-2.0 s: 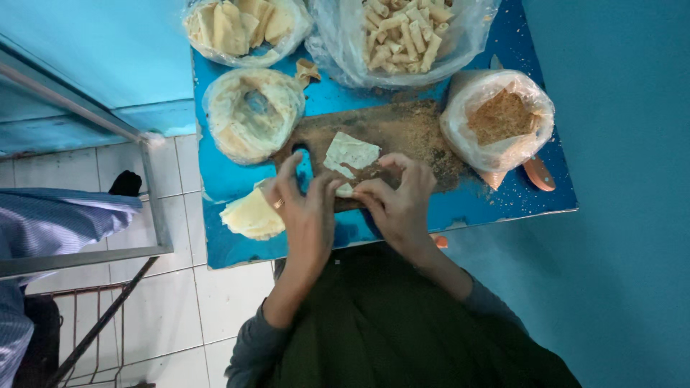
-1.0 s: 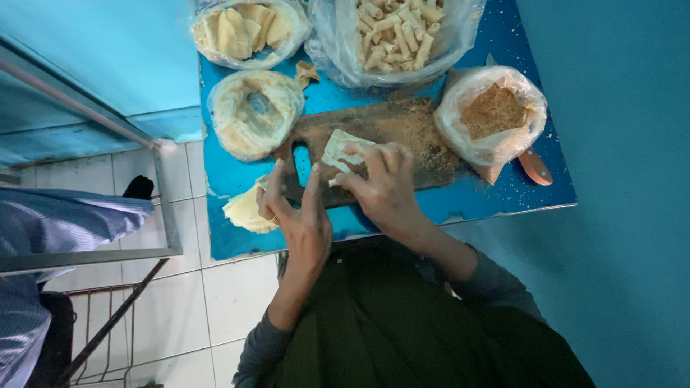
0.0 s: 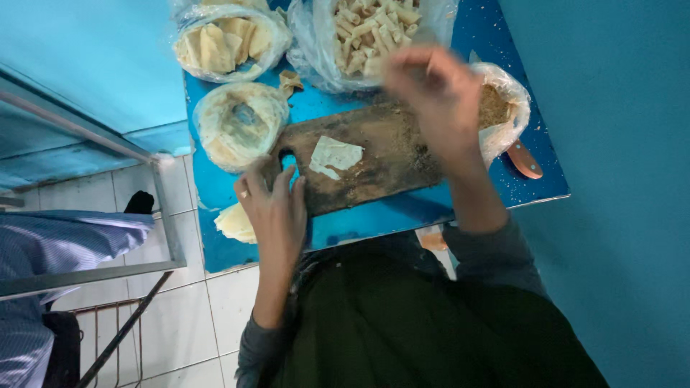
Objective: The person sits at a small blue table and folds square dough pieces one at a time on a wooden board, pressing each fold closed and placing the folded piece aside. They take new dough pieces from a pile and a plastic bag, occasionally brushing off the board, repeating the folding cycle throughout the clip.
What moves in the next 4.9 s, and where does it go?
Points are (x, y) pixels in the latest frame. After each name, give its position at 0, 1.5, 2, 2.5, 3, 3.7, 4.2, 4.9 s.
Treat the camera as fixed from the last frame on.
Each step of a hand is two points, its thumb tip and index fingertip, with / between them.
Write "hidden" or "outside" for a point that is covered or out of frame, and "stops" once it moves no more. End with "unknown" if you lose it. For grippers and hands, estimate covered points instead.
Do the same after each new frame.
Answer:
left hand: (301, 180)/(293, 164) (312, 188)/(318, 163) (322, 183)/(323, 166) (325, 181)/(325, 161) (328, 182)/(325, 157) (322, 183)/(322, 158) (307, 184)/(309, 158) (286, 170)/(279, 161)
right hand: (385, 84)/(387, 66) (359, 170)/(352, 155) (351, 175)/(345, 159) (349, 125)/(314, 112) (281, 135)/(282, 133) (364, 143)/(335, 136) (420, 131)/(403, 106) (436, 118)/(440, 105)

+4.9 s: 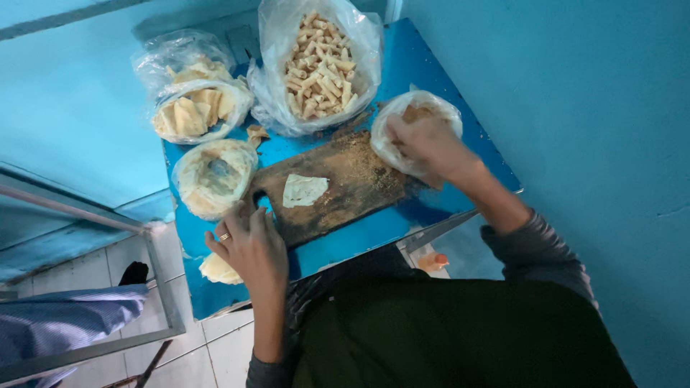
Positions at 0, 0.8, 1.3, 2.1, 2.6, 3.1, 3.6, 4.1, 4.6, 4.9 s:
left hand: (269, 215)/(262, 208) (290, 198)/(286, 191) (293, 195)/(285, 194) (287, 203)/(281, 190) (291, 201)/(285, 198) (298, 194)/(296, 185) (298, 190)/(296, 182) (294, 199)/(293, 188) (299, 199)/(297, 191) (303, 191)/(298, 186)
right hand: (399, 145)/(399, 134) (309, 196)/(304, 186) (330, 177)/(329, 160) (320, 183)/(321, 166) (318, 184)/(317, 167) (313, 183)/(316, 165) (310, 182)/(308, 168) (319, 186)/(304, 174) (312, 187)/(302, 171) (311, 185)/(306, 167)

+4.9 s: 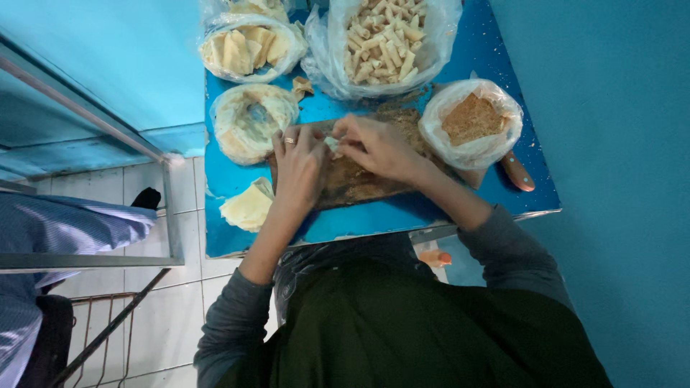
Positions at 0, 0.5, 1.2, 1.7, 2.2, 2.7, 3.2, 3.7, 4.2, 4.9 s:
right hand: (339, 153)/(339, 133) (337, 150)/(341, 137) (338, 147)/(336, 141) (344, 157)/(335, 143) (340, 156)/(342, 141) (341, 159)/(348, 143) (347, 166)/(343, 157) (341, 163)/(342, 153) (342, 157)/(343, 147) (343, 158)/(345, 147)

